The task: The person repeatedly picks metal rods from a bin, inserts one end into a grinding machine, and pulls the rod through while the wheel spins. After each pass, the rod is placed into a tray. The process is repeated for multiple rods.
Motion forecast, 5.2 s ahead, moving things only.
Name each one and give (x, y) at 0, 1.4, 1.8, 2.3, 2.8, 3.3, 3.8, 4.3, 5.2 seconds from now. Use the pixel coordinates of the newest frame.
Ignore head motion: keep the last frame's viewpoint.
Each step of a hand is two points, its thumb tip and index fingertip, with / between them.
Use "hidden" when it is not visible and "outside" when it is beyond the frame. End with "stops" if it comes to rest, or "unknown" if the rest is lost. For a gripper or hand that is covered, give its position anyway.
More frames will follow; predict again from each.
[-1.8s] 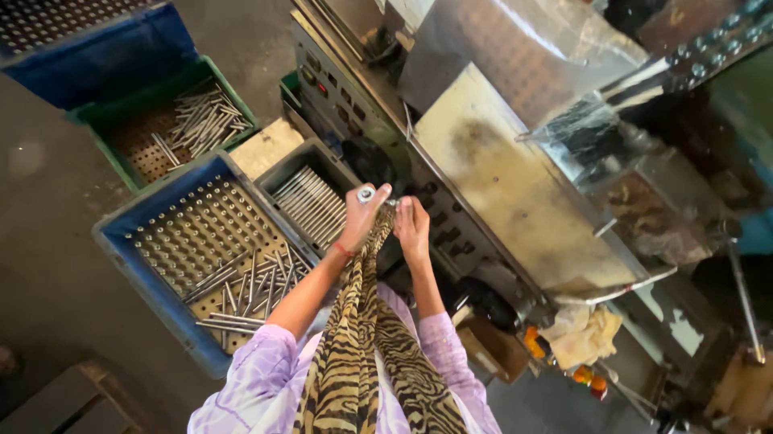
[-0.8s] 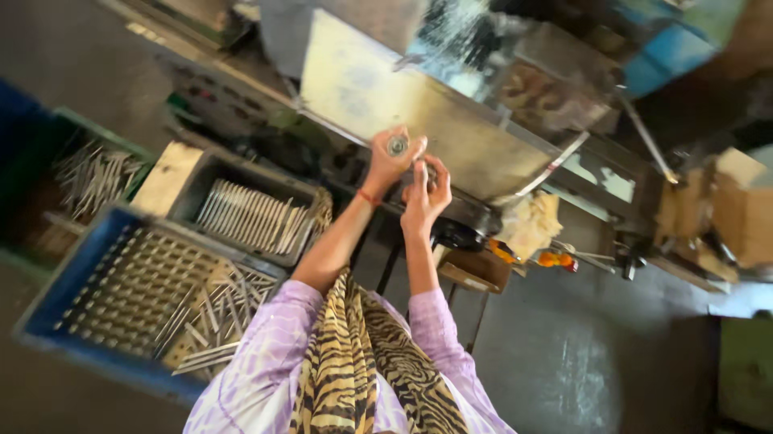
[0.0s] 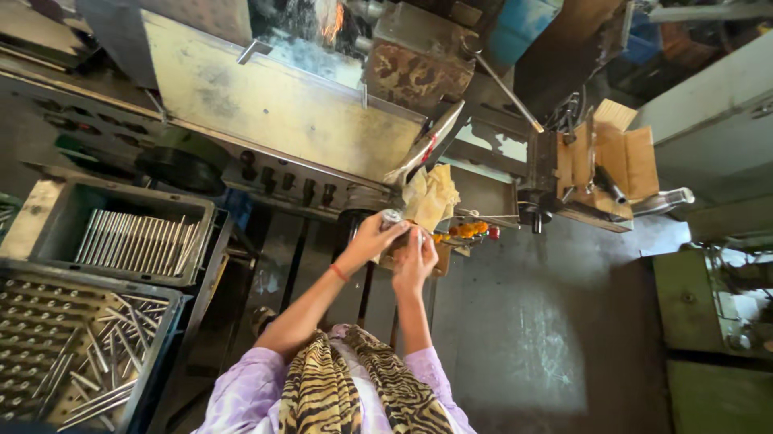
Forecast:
ring-shaped steel driving clamp: (391, 218) (296, 222) (276, 244) (285, 241) (301, 196) (300, 210) (291, 202) (298, 216) (312, 189)
steel rod: (386, 222) (196, 253) stops
steel rod: hidden hidden hidden hidden (282, 204) (289, 217) (261, 237) (289, 226) (298, 203)
left hand: (404, 225)/(401, 228) (195, 270)/(186, 277) (155, 327)/(145, 338) (129, 303)/(128, 302) (281, 208)/(286, 203) (302, 215)/(302, 199) (293, 206)/(297, 207) (313, 225)/(308, 215) (322, 200)/(321, 190)
right hand: (417, 231)/(412, 230) (320, 229)/(319, 227) (297, 248)/(295, 247) (305, 246)/(305, 244) (326, 210)/(324, 205) (334, 225)/(327, 223) (327, 221)/(324, 225) (322, 233)/(330, 227) (339, 224)/(342, 235)

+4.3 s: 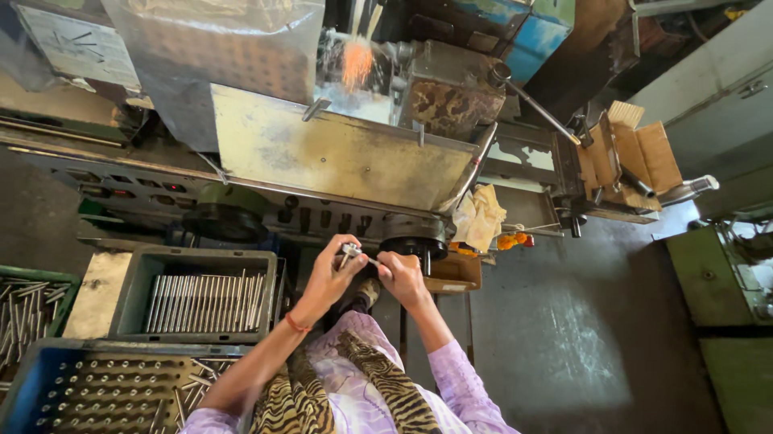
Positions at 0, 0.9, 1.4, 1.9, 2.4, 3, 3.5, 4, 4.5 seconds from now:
long steel tailstock lever: (542, 112) (542, 112) (542, 112) (542, 112) (532, 127) (532, 130) (532, 122) stops
ring-shaped steel driving clamp: (350, 251) (365, 223) (374, 201) (380, 93) (356, 89) (332, 85) (340, 64) (325, 68) (311, 61)
steel rod: hidden hidden hidden (349, 54) (349, 54) (343, 58) (350, 69) (343, 68) (329, 63)
steel rod: (343, 262) (355, 240) (367, 208) (375, 129) (348, 104) (342, 101) (353, 87) (347, 81) (337, 69)
left hand: (366, 258)/(359, 248) (378, 233)/(374, 224) (391, 203)/(384, 197) (392, 85)/(390, 89) (343, 61)/(339, 62) (333, 62)/(326, 57) (349, 53)/(338, 49) (344, 62)/(325, 57) (333, 54)/(311, 51)
right hand: (376, 264)/(380, 257) (397, 254)/(398, 264) (408, 225)/(404, 236) (525, 136)/(526, 140) (564, 151)/(560, 169) (563, 161)/(559, 176) (570, 152)/(565, 169) (572, 152)/(565, 170) (563, 161)/(562, 171)

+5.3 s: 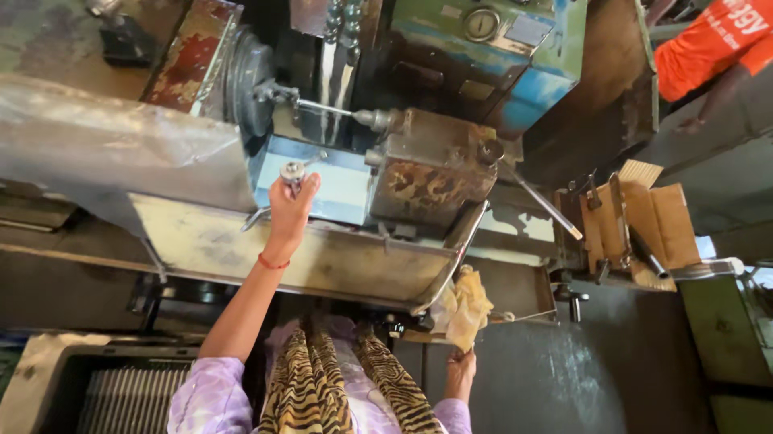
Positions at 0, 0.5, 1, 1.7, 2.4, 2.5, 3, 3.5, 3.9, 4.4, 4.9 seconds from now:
ring-shaped steel driving clamp: (292, 171) (218, 309) (128, 386) (99, 411) (243, 394) (247, 394) (224, 409) (221, 387) (248, 418) (237, 397) (243, 425)
steel rod: (294, 182) (220, 308) (138, 376) (135, 378) (213, 391) stops
steel rod: hidden hidden hidden hidden hidden hidden outside (250, 390) (258, 399) (257, 370) (266, 391)
left hand: (316, 173)/(308, 188) (245, 298)/(225, 298) (166, 337)/(164, 368) (162, 348)/(173, 356) (157, 430)/(165, 433) outside (158, 424)/(162, 419) (253, 366)/(253, 340) (273, 401)/(264, 382) (281, 365)/(277, 354) (296, 388)/(287, 373)
right hand: (475, 335)/(463, 336) (322, 302)/(317, 306) (201, 333)/(204, 342) (164, 358)/(165, 347) (311, 354)/(312, 345) (313, 356)/(313, 347) (290, 371)/(292, 359) (285, 357)/(281, 348) (301, 354)/(291, 376) (305, 361)/(311, 354) (314, 388)/(322, 372)

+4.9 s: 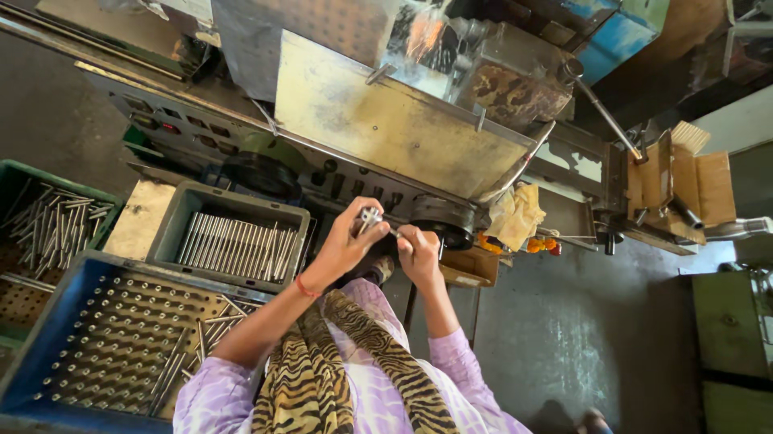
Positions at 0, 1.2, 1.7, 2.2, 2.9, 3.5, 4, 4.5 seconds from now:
ring-shaped steel driving clamp: (370, 216) (373, 220) (296, 210) (284, 194) (265, 210) (310, 175) (351, 115) (423, 48)
steel rod: (364, 224) (368, 228) (294, 250) (294, 228) (275, 245) (315, 213) (359, 163) (420, 83)
left hand: (389, 225)/(382, 213) (386, 227)/(382, 220) (294, 205)/(288, 213) (280, 183)/(279, 202) (260, 199)/(260, 219) (307, 166)/(304, 185) (365, 115)/(360, 112) (430, 45)/(424, 37)
right hand: (396, 237)/(399, 232) (404, 252)/(415, 257) (481, 219)/(486, 214) (520, 216)/(518, 225) (580, 197)/(574, 177) (749, 283)/outside (756, 206)/outside (670, 123)/(673, 98)

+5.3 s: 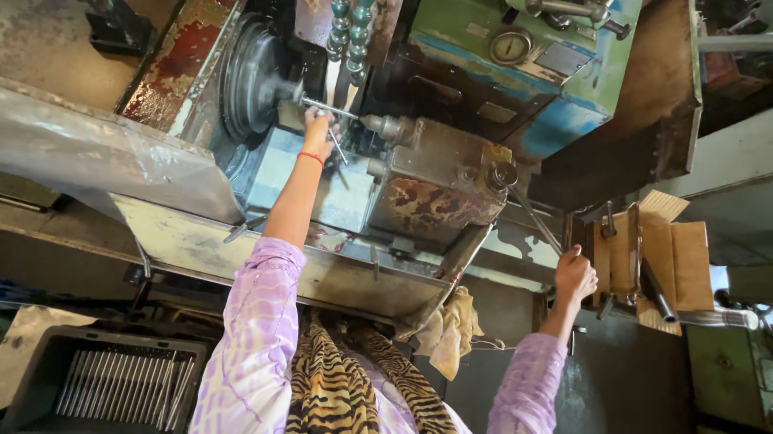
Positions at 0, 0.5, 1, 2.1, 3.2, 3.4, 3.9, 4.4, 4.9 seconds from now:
long steel tailstock lever: (537, 222) (539, 219) (541, 221) (544, 231) (547, 239) stops
ring-shaped steel driving clamp: (298, 94) (314, 98) (310, 105) (294, 106) (272, 222) (252, 276) (196, 312) (195, 362) (174, 376)
ring-shaped steel driving clamp: (322, 115) (336, 106) (324, 103) (304, 98) (294, 95) (294, 95) hidden hidden hidden
steel rod: (331, 108) (338, 122) (335, 124) (322, 117) (273, 228) (253, 264) (221, 313) (192, 348) (148, 364)
steel rod: (336, 143) (351, 132) (347, 120) (333, 107) (330, 108) (330, 108) hidden hidden hidden
left hand: (334, 103)/(323, 92) (350, 97)/(338, 90) (346, 101)/(325, 94) (329, 88)/(304, 84) (298, 226)/(284, 244) (270, 271)/(251, 280) (182, 292)/(194, 282) (182, 337)/(187, 333) (147, 352)/(149, 349)
right hand: (576, 242)/(572, 261) (585, 238)/(579, 258) (585, 239)/(579, 257) (571, 268)/(576, 273) (495, 328)/(488, 339) (432, 246)/(443, 248) (305, 271)/(302, 271) (218, 349)/(225, 350) (233, 338)/(242, 340)

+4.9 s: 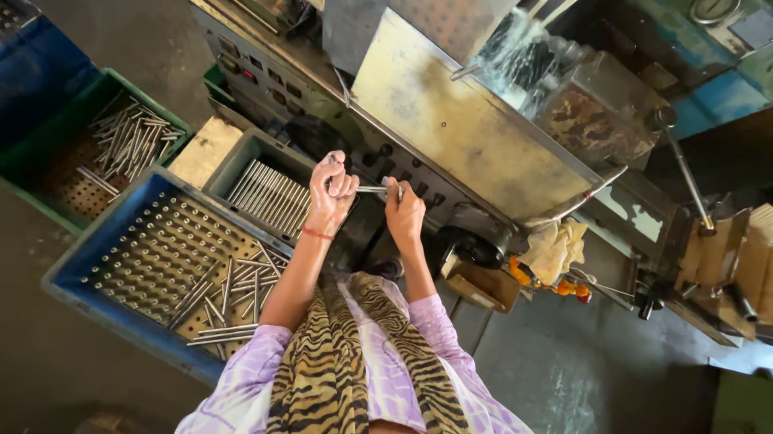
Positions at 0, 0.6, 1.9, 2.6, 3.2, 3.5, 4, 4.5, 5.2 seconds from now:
ring-shaped steel driving clamp: (349, 188) (365, 187) (343, 175) (317, 187) (393, 144) (424, 188) (422, 215) (414, 222) (403, 192)
steel rod: (333, 172) (356, 174) (350, 203) (313, 189) (322, 213) (325, 224) stops
left hand: (337, 162)/(338, 161) (362, 162)/(365, 156) (361, 166)/(351, 184) (337, 167)/(327, 189) (341, 205)/(338, 206) (314, 234)/(321, 223) (249, 230)/(242, 234) (231, 228)/(230, 232) (400, 204)/(404, 182)
right hand: (390, 182)/(392, 190) (385, 186)/(390, 192) (429, 174)/(426, 184) (364, 179)/(349, 180) (420, 165)/(417, 161) (445, 208)/(445, 204) (437, 233)/(440, 229) (427, 240)/(430, 235) (429, 211)/(424, 204)

